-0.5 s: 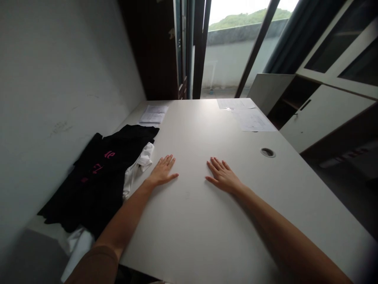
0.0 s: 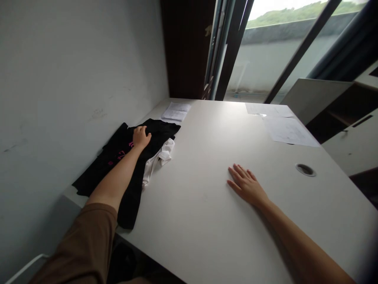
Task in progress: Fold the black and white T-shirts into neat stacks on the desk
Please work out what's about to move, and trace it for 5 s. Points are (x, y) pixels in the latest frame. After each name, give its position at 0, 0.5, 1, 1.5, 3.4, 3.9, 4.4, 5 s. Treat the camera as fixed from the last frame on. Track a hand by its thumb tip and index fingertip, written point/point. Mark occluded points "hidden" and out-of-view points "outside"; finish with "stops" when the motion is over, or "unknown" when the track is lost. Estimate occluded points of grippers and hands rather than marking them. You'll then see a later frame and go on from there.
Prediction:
black T-shirt with pink lettering: (123, 162) (135, 160) (150, 149) (204, 159) hidden hidden (204, 187) (208, 186)
left hand: (150, 134)/(148, 128) (147, 123)/(147, 123) (189, 51)/(193, 64) (293, 160)/(301, 154) unknown
right hand: (230, 181)/(229, 168) (225, 175)/(223, 165) (203, 146)/(204, 136) (242, 129)/(229, 132) unknown

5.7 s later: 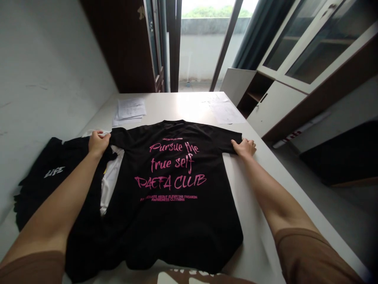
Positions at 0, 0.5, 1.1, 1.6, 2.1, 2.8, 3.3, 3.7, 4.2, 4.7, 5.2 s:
black T-shirt with pink lettering: (171, 189) (172, 187) (177, 187) (175, 188) (171, 190) (174, 196) (175, 196) (172, 192) (168, 190) (169, 186) (172, 180)
left hand: (112, 139)/(108, 137) (119, 126)/(116, 127) (173, 122)/(170, 125) (164, 141)/(163, 138) (135, 185)/(134, 179) (171, 254)/(172, 242) (187, 170)/(190, 164) (187, 161)/(191, 152) (178, 151)/(182, 152) (151, 133)/(148, 129) (154, 126)/(156, 124)
right hand: (233, 141)/(242, 140) (236, 136)/(239, 135) (233, 125)/(236, 129) (212, 116)/(215, 118) (176, 142)/(174, 139) (168, 155)/(163, 150) (209, 205)/(212, 207) (187, 231)/(184, 218) (183, 164)/(183, 162) (194, 134)/(196, 130) (196, 126)/(194, 123)

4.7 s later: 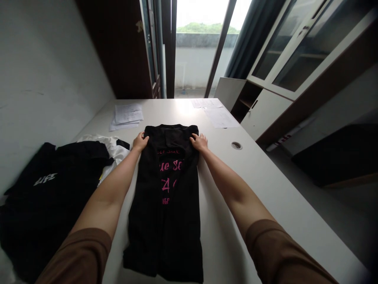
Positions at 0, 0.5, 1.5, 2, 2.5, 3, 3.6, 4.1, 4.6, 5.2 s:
black T-shirt with pink lettering: (167, 191) (170, 180) (166, 189) (165, 197) (167, 197) (166, 231) (169, 168) (169, 159) stops
left hand: (148, 137)/(145, 133) (152, 131)/(153, 129) (124, 239)/(135, 238) (124, 259)/(134, 255) (125, 246)/(141, 244) outside (148, 138)/(148, 143) (152, 133)/(149, 132) (150, 138)/(146, 132) (150, 145)/(144, 145)
right hand: (191, 138)/(193, 134) (192, 130)/(190, 127) (194, 241)/(185, 233) (202, 252)/(186, 244) (195, 246)/(185, 232) (222, 276)/outside (186, 143)/(188, 145) (185, 133)/(185, 130) (184, 135)/(184, 130) (185, 147)/(191, 144)

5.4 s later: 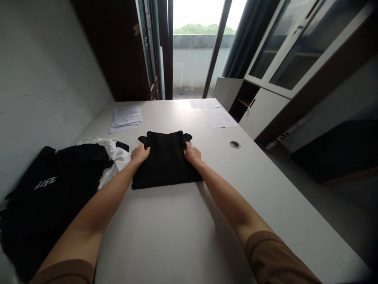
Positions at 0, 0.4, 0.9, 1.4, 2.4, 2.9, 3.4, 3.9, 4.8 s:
black T-shirt with pink lettering: (167, 160) (192, 158) (231, 156) (226, 155) (234, 148) (229, 150) (229, 156) stops
black T-shirt with white LIFE logo and yellow graphic: (50, 201) (50, 201) (50, 201) (50, 201) (50, 201) (50, 201) (56, 197) (159, 181) (166, 183)
left hand: (150, 148)/(146, 148) (167, 144)/(167, 142) (204, 143)/(197, 135) (223, 172)/(217, 158) (227, 166)/(221, 154) (133, 148)/(128, 143) (107, 134)/(108, 140) (155, 140)/(156, 139) (115, 165)/(119, 161)
right hand: (184, 149)/(186, 144) (209, 143)/(208, 138) (251, 143)/(253, 137) (235, 150)/(237, 145) (249, 136)/(249, 133) (229, 150)/(231, 144) (174, 159)/(171, 153) (187, 143)/(185, 145) (202, 154)/(204, 157)

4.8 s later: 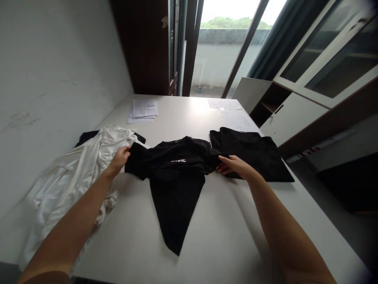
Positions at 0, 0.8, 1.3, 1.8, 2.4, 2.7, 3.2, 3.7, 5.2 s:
black T-shirt with white LIFE logo and yellow graphic: (176, 177) (177, 180) (173, 185) (168, 192) (175, 192) (175, 192) (176, 193) (185, 195) (182, 193)
left hand: (131, 153)/(135, 150) (154, 141)/(153, 140) unknown
right hand: (218, 155)/(219, 158) (205, 145)/(205, 145) unknown

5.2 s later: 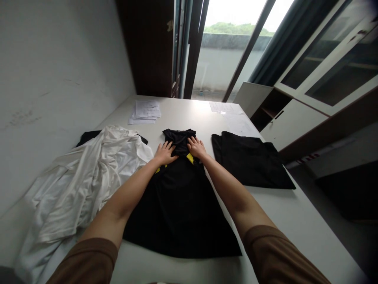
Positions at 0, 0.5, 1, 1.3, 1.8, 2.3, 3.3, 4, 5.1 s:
black T-shirt with white LIFE logo and yellow graphic: (182, 197) (179, 196) (179, 196) (182, 196) (184, 198) (187, 203) (178, 199) (176, 197) (181, 167)

